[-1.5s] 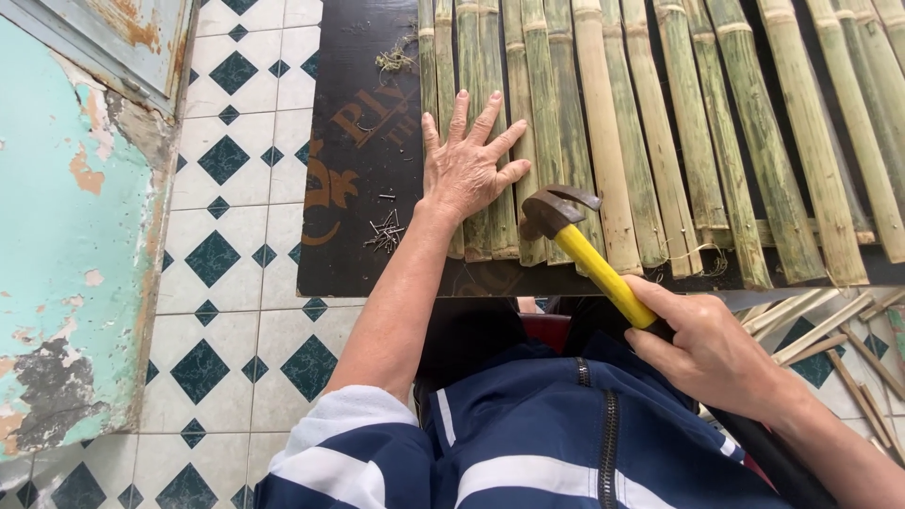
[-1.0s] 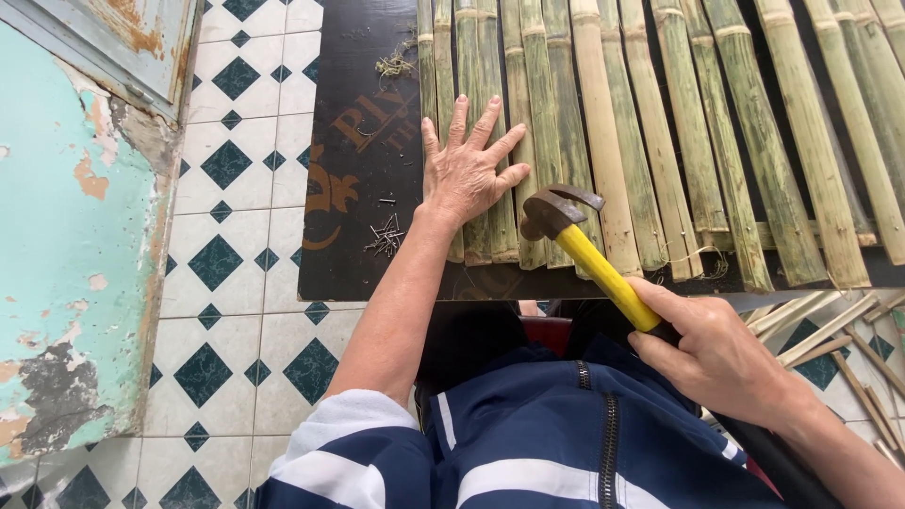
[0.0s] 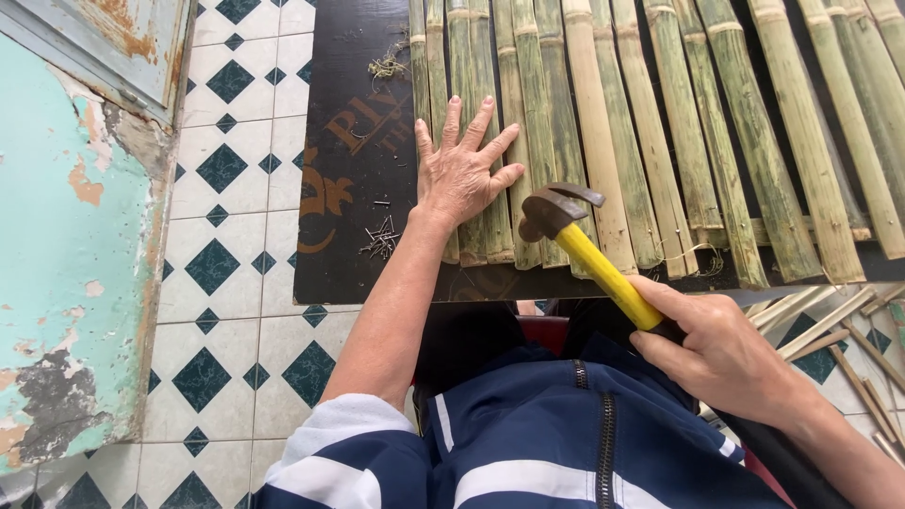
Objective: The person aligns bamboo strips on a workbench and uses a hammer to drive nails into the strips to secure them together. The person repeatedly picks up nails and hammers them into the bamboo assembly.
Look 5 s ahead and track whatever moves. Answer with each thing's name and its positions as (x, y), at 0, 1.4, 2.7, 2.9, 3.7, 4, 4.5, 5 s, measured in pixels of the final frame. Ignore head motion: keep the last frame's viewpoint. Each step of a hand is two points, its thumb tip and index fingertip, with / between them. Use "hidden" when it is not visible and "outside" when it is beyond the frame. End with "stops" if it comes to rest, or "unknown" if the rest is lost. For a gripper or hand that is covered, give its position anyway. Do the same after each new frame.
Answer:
claw hammer with yellow and black handle: (604, 273) (636, 279) (664, 296) (725, 274) (722, 269) (738, 266) stops
left hand: (521, 167)/(517, 127) (553, 174)/(521, 121) (618, 159)/(607, 105) (623, 154)/(614, 102) stops
right hand: (638, 337)/(615, 276) (662, 349)/(648, 288) (677, 335)/(658, 317) (732, 324)/(721, 292) (733, 305)/(731, 276) (741, 305)/(744, 269) stops

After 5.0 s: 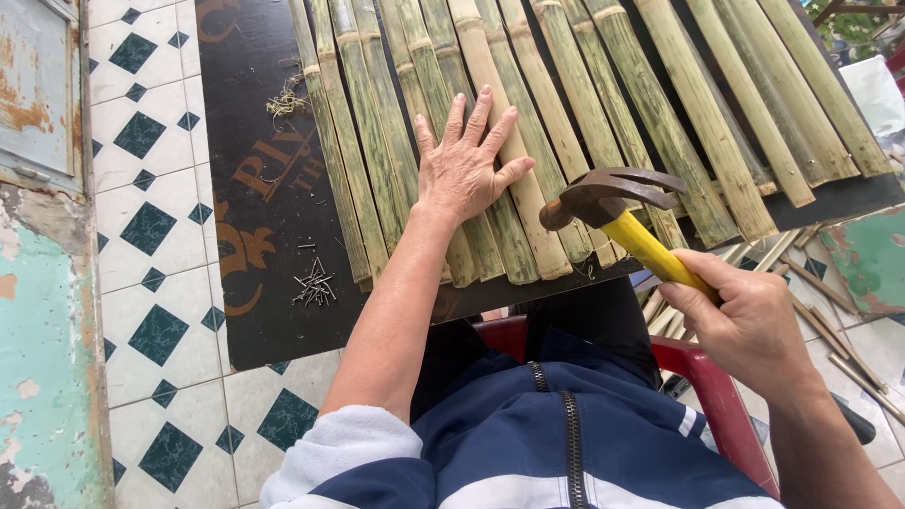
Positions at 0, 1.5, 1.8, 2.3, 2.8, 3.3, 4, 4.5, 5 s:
claw hammer with yellow and black handle: (651, 250) (645, 255) (644, 254) (648, 252) (635, 252) (658, 241) (632, 248) (648, 244) (647, 247)
left hand: (530, 160)/(512, 106) (530, 160)/(512, 107) (530, 159)/(512, 107) (530, 160)/(512, 106) (530, 159)/(512, 106) (530, 160)/(512, 107) (528, 161)/(513, 111) (529, 191)/(527, 145) (530, 193)/(527, 148)
right hand: (661, 290)/(659, 257) (658, 291)/(655, 257) (659, 291)/(654, 262) (659, 288)/(657, 259) (648, 283)/(635, 247) (654, 276)/(655, 233) (642, 277)/(635, 243) (650, 277)/(651, 236) (652, 277)/(650, 241)

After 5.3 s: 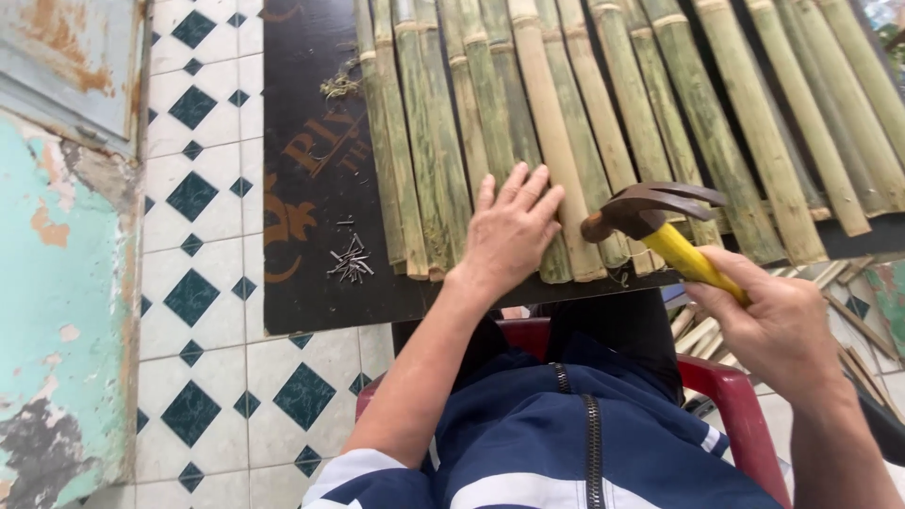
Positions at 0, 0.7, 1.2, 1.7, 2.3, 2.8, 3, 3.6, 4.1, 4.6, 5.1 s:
left hand: (559, 226)/(559, 186) (578, 273)/(573, 257) (579, 272)/(572, 260) (582, 279)/(567, 259) (580, 278)/(567, 262) (581, 276)/(569, 262) (587, 275)/(573, 261) stops

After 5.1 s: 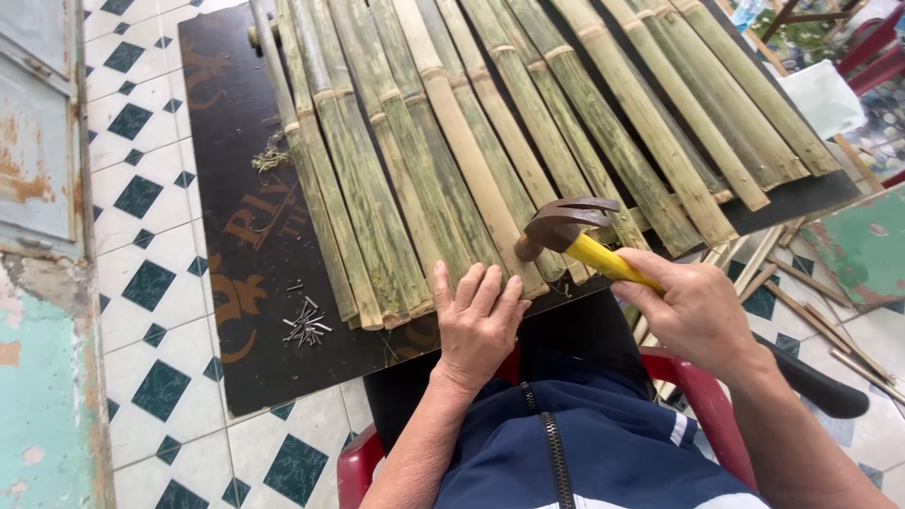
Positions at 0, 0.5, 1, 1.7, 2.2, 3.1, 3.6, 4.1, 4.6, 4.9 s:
claw hammer with yellow and black handle: (608, 263) (617, 250) (589, 237) (603, 232) (608, 232) (619, 234) (627, 227) (622, 216) (580, 185) (566, 180)
left hand: (528, 293)/(517, 283) (447, 309)/(444, 299) (295, 301)/(287, 283) (308, 307)/(302, 311) (259, 288)/(263, 290) (310, 306)/(284, 306) (282, 293)/(283, 308) (263, 313)/(264, 291) (314, 334)/(284, 316) (293, 317)/(293, 320)
right hand: (617, 287)/(610, 256) (619, 277)/(616, 246) (587, 265)/(580, 232) (605, 262)/(601, 226) (607, 257)/(604, 225) (621, 264)/(618, 228) (627, 258)/(625, 220) (619, 246)/(619, 219) (572, 206)/(573, 180) (560, 200)/(561, 173)

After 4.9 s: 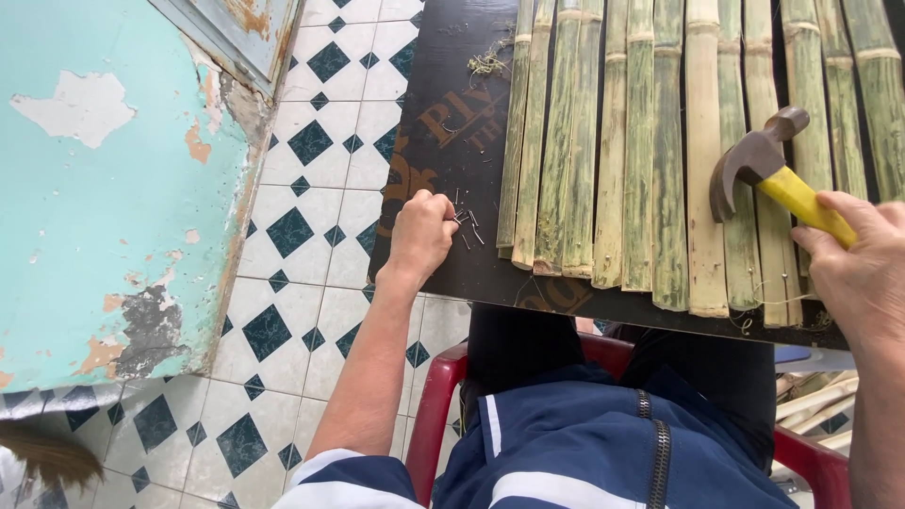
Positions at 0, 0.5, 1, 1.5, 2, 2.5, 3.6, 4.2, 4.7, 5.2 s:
claw hammer with yellow and black handle: (809, 205) (841, 226) stops
bunch of small dark nails: (461, 221) (453, 220) (430, 218) (458, 197) (592, 193) (663, 196) (692, 190) (691, 188) (684, 191) (678, 194)
left hand: (452, 221)/(451, 223) (443, 217)/(446, 211) (423, 202)/(422, 193) (447, 161)/(467, 169) (576, 145)/(598, 162) (657, 148)/(686, 157) (681, 153)/(718, 153) (677, 149)/(721, 147) (651, 161)/(677, 160) (666, 155)/(712, 153)
right hand: (798, 224)/(820, 194) (479, 211)/(464, 183) (454, 217)/(459, 216) (456, 184)/(463, 186) (446, 240)/(453, 224) (503, 175)/(502, 168) (490, 229)/(471, 216) (477, 224)/(468, 218) (653, 157)/(667, 158) (477, 230)/(466, 212)

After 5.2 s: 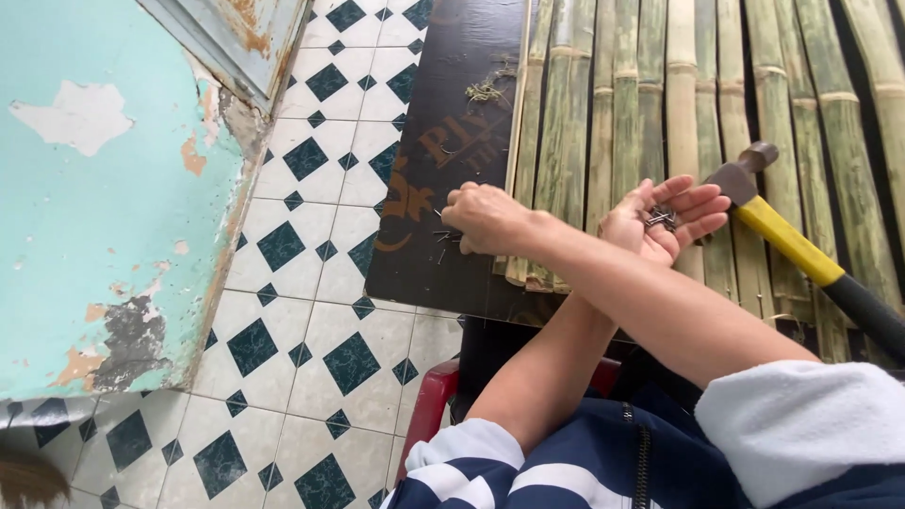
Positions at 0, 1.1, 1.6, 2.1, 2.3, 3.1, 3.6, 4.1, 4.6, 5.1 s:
bunch of small dark nails: (659, 218) (639, 214) (664, 211) (658, 211) (650, 206) (665, 211) stops
left hand: (647, 181)/(688, 181) (639, 187)/(649, 188) (657, 171)/(696, 172) (651, 173)/(686, 173) (647, 177)/(655, 171) (653, 172)/(693, 170) (646, 180)/(682, 169) (654, 176)/(690, 174) (645, 181)/(668, 182) (649, 177)/(688, 171)
right hand: (470, 247)/(460, 229) (656, 189)/(668, 192) (444, 216)/(448, 211) (517, 166)/(510, 187) (665, 179)/(670, 192) (468, 213)/(469, 227) (580, 181)/(577, 189) (446, 232)/(446, 235) (599, 176)/(606, 178) (443, 254)/(449, 259)

